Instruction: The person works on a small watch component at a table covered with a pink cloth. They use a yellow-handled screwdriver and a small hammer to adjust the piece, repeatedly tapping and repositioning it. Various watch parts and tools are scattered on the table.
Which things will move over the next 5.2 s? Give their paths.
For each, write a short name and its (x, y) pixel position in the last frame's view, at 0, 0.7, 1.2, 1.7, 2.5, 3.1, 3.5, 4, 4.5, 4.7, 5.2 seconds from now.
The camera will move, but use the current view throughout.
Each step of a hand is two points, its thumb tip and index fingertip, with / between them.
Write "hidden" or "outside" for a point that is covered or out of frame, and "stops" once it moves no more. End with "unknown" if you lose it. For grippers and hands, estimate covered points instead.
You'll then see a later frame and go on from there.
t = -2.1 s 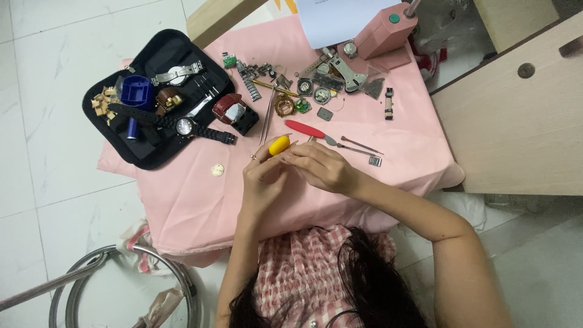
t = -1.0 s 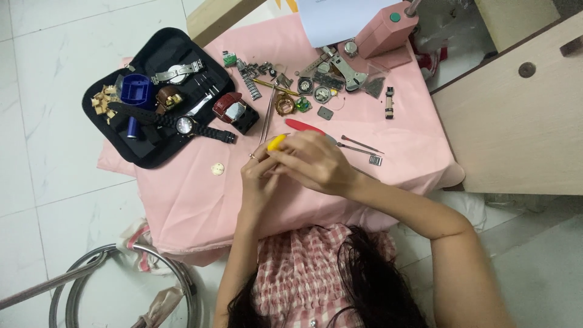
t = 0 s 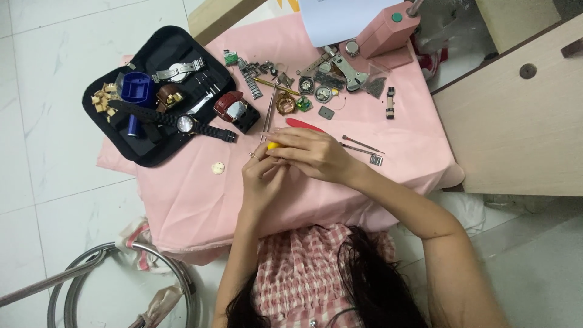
small metal hammer: hidden hidden hidden hidden (343, 161) (341, 155) (343, 141) stops
small metal watch band link: hidden hidden hidden hidden (289, 158) (293, 156) (292, 156) (288, 155) (288, 150) (289, 148) (289, 143)
left hand: (288, 160)/(290, 161) (284, 159)/(288, 161) (285, 160)/(289, 161) (286, 163)/(292, 158) (290, 159)/(300, 151) (291, 160)/(297, 155) (288, 162)/(293, 157) (289, 162)/(293, 160) (294, 162)/(295, 150) (295, 166)/(294, 163) (281, 158)/(280, 140)
right hand: (279, 157)/(270, 152) (277, 156)/(269, 151) (276, 155)/(274, 151) (280, 158)/(277, 154) (357, 179)/(358, 164) (358, 175)/(354, 157) (285, 162)/(278, 134) (285, 156)/(283, 148) (297, 137)/(306, 128) (278, 151)/(278, 140) (280, 157)/(283, 139)

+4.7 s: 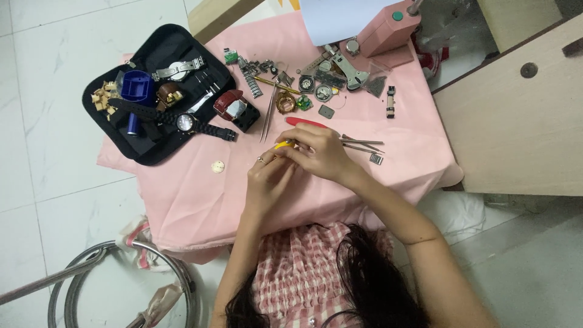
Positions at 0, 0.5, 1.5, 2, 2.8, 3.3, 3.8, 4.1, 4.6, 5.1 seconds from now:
small metal watch band link: (289, 147) (289, 142) (303, 155) (295, 162) (290, 158) (294, 156) stops
left hand: (295, 165)/(294, 162) (281, 157)/(280, 139) (277, 147)/(279, 139) (278, 147)/(280, 136) (284, 156)/(287, 143) (294, 165)/(290, 142) (292, 159)/(296, 151) (296, 164)/(297, 152) (294, 157)/(295, 153) (291, 157)/(294, 154)
right hand: (278, 149)/(278, 139) (280, 156)/(283, 138) (295, 156)/(295, 154) (290, 158)/(287, 157) (294, 158)/(290, 153) (297, 154)/(292, 152) (299, 159)/(294, 153) (302, 157)/(295, 152) (299, 159)/(298, 157) (300, 155)/(295, 142)

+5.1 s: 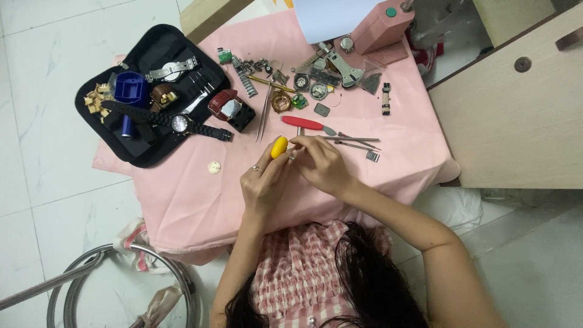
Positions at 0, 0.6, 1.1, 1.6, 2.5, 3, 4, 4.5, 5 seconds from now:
small metal hammer: (337, 138) (331, 145) (334, 141) (335, 148) (334, 155) (328, 154) (304, 171) stops
thin metal precision screwdriver: (353, 146) (348, 151) (351, 159) stops
right hand: (295, 155)/(290, 141) (342, 151)/(344, 142) (353, 141)/(347, 139) (353, 148)/(349, 154) (348, 154)/(348, 158) (342, 153)/(342, 155) (281, 160)/(282, 152) (295, 149)/(296, 143) (299, 148)/(299, 144)

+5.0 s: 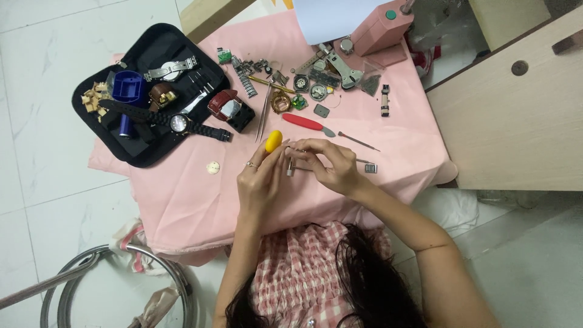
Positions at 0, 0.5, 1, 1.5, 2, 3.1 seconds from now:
small metal watch band link: (296, 150) (292, 158) (290, 166) stops
right hand: (299, 148)/(299, 144) (302, 155)/(300, 152) (298, 163)/(296, 162) stops

